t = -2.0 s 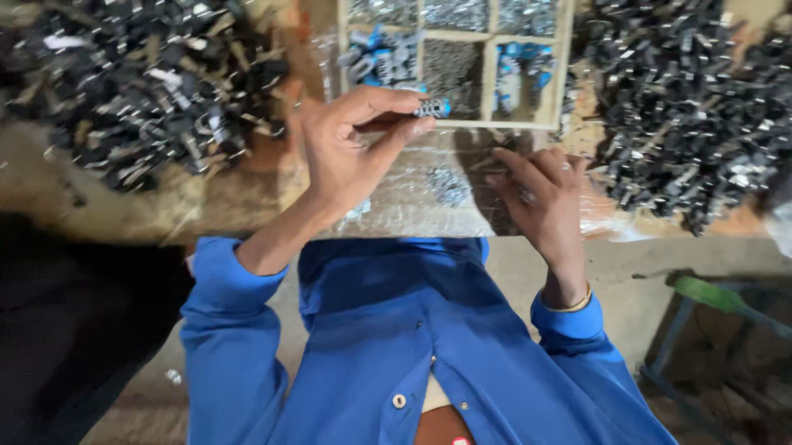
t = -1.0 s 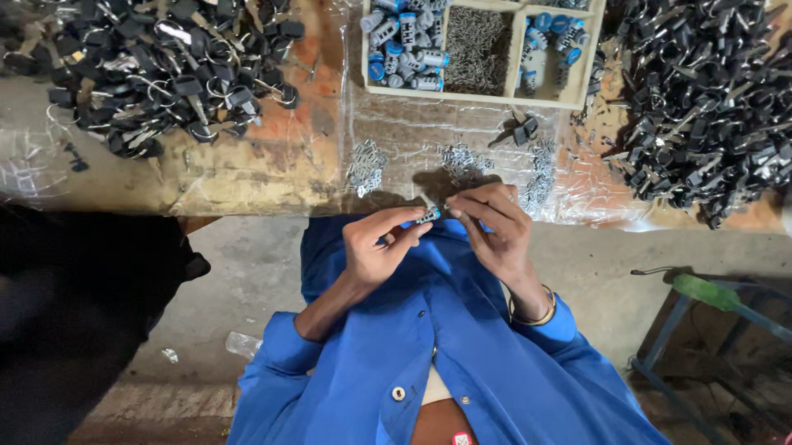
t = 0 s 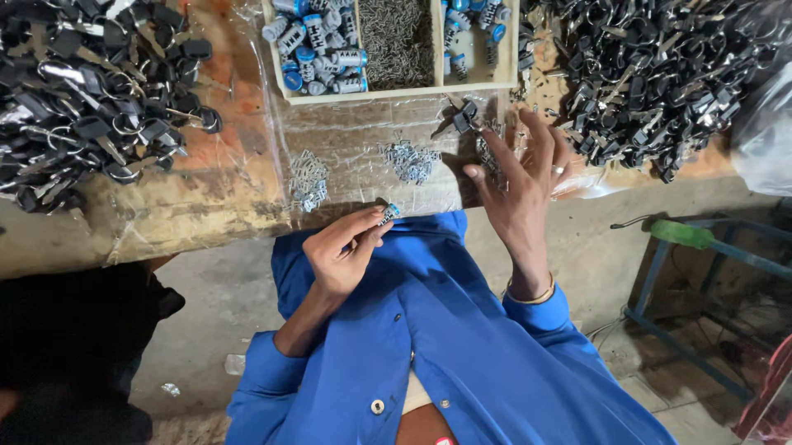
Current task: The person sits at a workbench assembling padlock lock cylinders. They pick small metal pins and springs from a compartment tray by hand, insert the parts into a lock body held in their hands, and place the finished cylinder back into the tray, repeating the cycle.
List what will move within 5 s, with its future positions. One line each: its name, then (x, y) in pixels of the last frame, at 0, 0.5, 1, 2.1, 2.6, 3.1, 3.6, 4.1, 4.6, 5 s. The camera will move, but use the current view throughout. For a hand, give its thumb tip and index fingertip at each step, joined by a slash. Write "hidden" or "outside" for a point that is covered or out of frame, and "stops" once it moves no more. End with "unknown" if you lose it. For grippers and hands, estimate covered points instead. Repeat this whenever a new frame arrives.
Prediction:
silver lock cylinder with blue cap: (389, 214) (390, 208) (392, 210) (387, 213) (388, 211) (383, 216) (386, 215) (373, 216) stops
left hand: (380, 226)/(376, 213) (384, 222)/(378, 206) (387, 222)/(380, 209) (385, 226)/(378, 215) (386, 226)/(375, 213) (382, 229)/(372, 216) (376, 231)/(375, 221) (369, 231)/(360, 218) (372, 230)/(360, 218) (367, 232)/(364, 222)
right hand: (466, 171)/(486, 136) (455, 213)/(473, 172) (447, 224)/(450, 219) (411, 215)/(411, 196) (449, 217)/(440, 213) (400, 227)/(392, 219) (392, 228)/(397, 218) (394, 225)/(398, 198) (397, 233)/(394, 225) (385, 231)/(394, 217)

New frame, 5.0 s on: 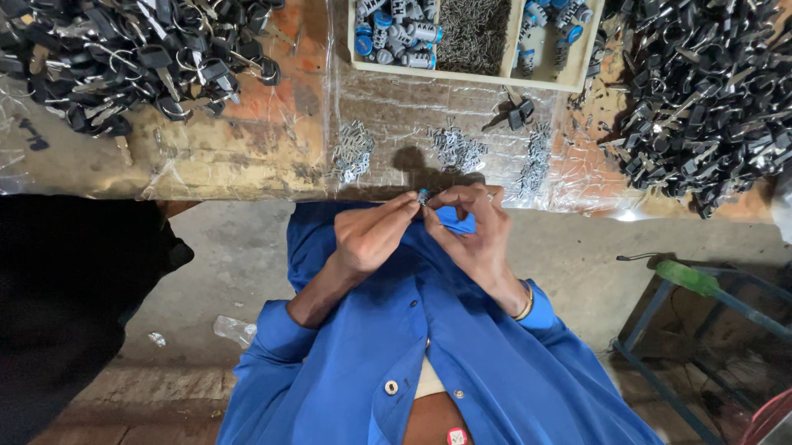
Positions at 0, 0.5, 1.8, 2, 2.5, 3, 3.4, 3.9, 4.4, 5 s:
silver lock cylinder with blue cap: (422, 198) (415, 195) (281, 206) (306, 203) (380, 197) (387, 199) (414, 230) (413, 218) (428, 217) hidden
black-headed keys on a ring: (516, 114) (516, 114) (516, 114) (516, 114) (516, 114) (516, 114) (516, 114) (525, 208) (460, 206) hidden
left hand: (410, 211)/(410, 200) (412, 207)/(402, 195) (283, 215)/(269, 210) (305, 214)/(291, 208) (380, 209)/(367, 199) (378, 210)/(376, 203) (415, 236)/(413, 222) (411, 218)/(409, 206) (426, 222)/(423, 210) (451, 255)/(443, 233)
right hand: (428, 213)/(440, 200) (448, 214)/(448, 204) (329, 216)/(309, 198) (348, 216)/(339, 208) (400, 209)/(405, 198) (390, 214)/(400, 190) (435, 212)/(440, 197) (554, 223)/(569, 202) (444, 223)/(451, 210) (683, 88)/(719, 52)

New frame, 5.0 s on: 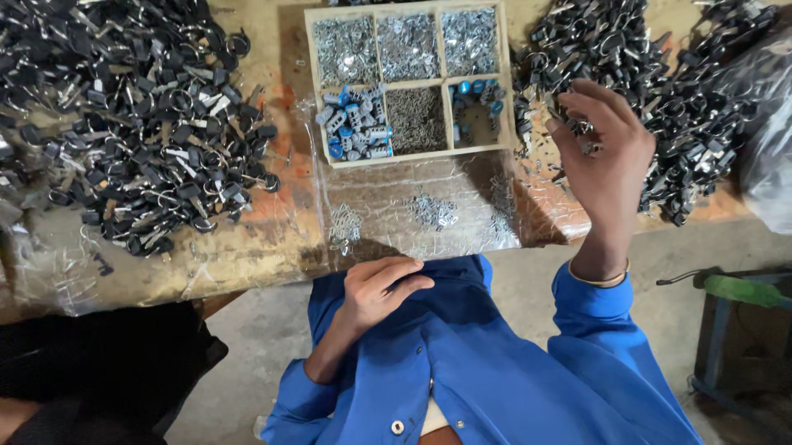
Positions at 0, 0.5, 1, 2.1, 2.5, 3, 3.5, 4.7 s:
silver lock cylinder with blue cap: (459, 133) (459, 133) hidden (397, 126) (391, 110) (392, 94) stops
left hand: (430, 282)/(417, 264) (424, 257)/(414, 243) (441, 154)/(456, 139) (394, 131)/(389, 115) (375, 119)/(373, 96) (378, 96)/(373, 76) (379, 93)/(373, 76) (378, 88)/(373, 71)
right hand: (559, 122)/(567, 96) (520, 147)/(526, 122) (528, 144)/(535, 139) (445, 160)/(443, 146) (403, 121)/(404, 106) (395, 76)/(399, 69) (392, 67)/(389, 68) (391, 74)/(385, 61)

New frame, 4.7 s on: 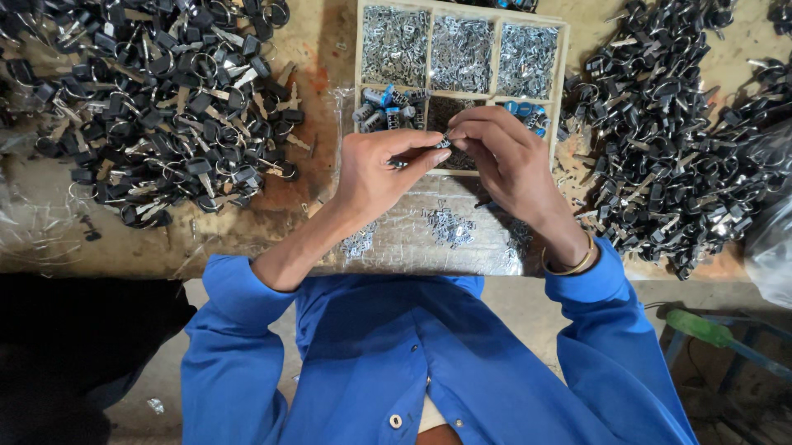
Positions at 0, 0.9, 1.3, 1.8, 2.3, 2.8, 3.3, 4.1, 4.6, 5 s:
right hand: (460, 144)/(458, 132) (449, 147)/(451, 138) (451, 151)/(453, 141) (454, 149)/(456, 135) (472, 134)/(468, 129) (455, 143)/(449, 137) (461, 148)/(464, 132) (459, 144)/(459, 132) (464, 141)/(464, 130) (475, 133)/(481, 126)

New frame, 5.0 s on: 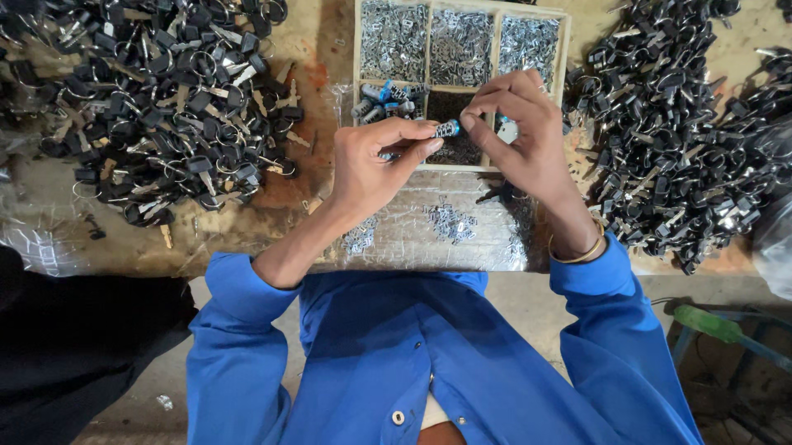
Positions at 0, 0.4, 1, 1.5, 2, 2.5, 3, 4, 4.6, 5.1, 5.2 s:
silver lock cylinder with blue cap: (445, 129) (441, 131) (443, 140) (427, 247) (422, 292) (421, 290) (422, 287) (422, 288) (400, 283) (397, 285) (392, 288)
left hand: (434, 141)/(432, 127) (434, 143)/(433, 127) (432, 151)/(430, 137) (415, 256)/(410, 243) (414, 303)/(412, 286) (414, 300)/(411, 285) (415, 299)/(411, 284) (413, 303)/(411, 289) (396, 299)/(390, 287) (390, 299)/(385, 289) (385, 300)/(381, 291)
right hand: (468, 121)/(473, 114) (457, 135)/(452, 119) (512, 206)/(515, 193) (499, 281)/(509, 267) (482, 296)/(502, 274) (477, 296)/(494, 277) (479, 295)/(501, 275) (428, 300)/(436, 290) (428, 307)/(430, 303) (405, 298)/(414, 288) (400, 298)/(403, 291)

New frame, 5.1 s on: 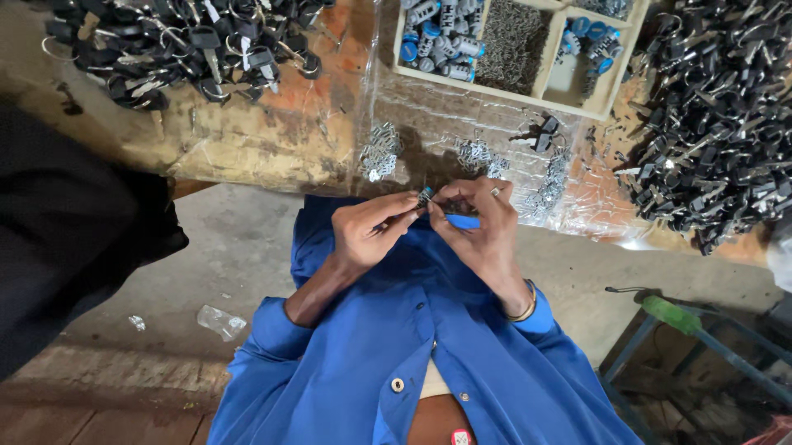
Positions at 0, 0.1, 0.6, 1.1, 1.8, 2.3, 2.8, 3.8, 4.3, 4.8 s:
silver lock cylinder with blue cap: (423, 197) (418, 198) (363, 194) (385, 199) (386, 201) (384, 206) (376, 205) (427, 210) (443, 217) (442, 206)
left hand: (413, 212)/(411, 198) (408, 211)/(406, 199) (357, 211)/(350, 199) (379, 218)/(374, 202) (380, 219)/(374, 204) (374, 221)/(369, 209) (367, 220)/(363, 211) (418, 228)/(414, 211) (430, 233)/(433, 221) (433, 222)/(430, 206)
right hand: (433, 210)/(447, 198) (427, 210)/(434, 199) (404, 219)/(404, 199) (411, 216)/(414, 202) (399, 214)/(399, 208) (391, 221)/(395, 214) (380, 223)/(380, 211) (447, 219)/(454, 208) (451, 231)/(459, 219) (502, 240)/(498, 230)

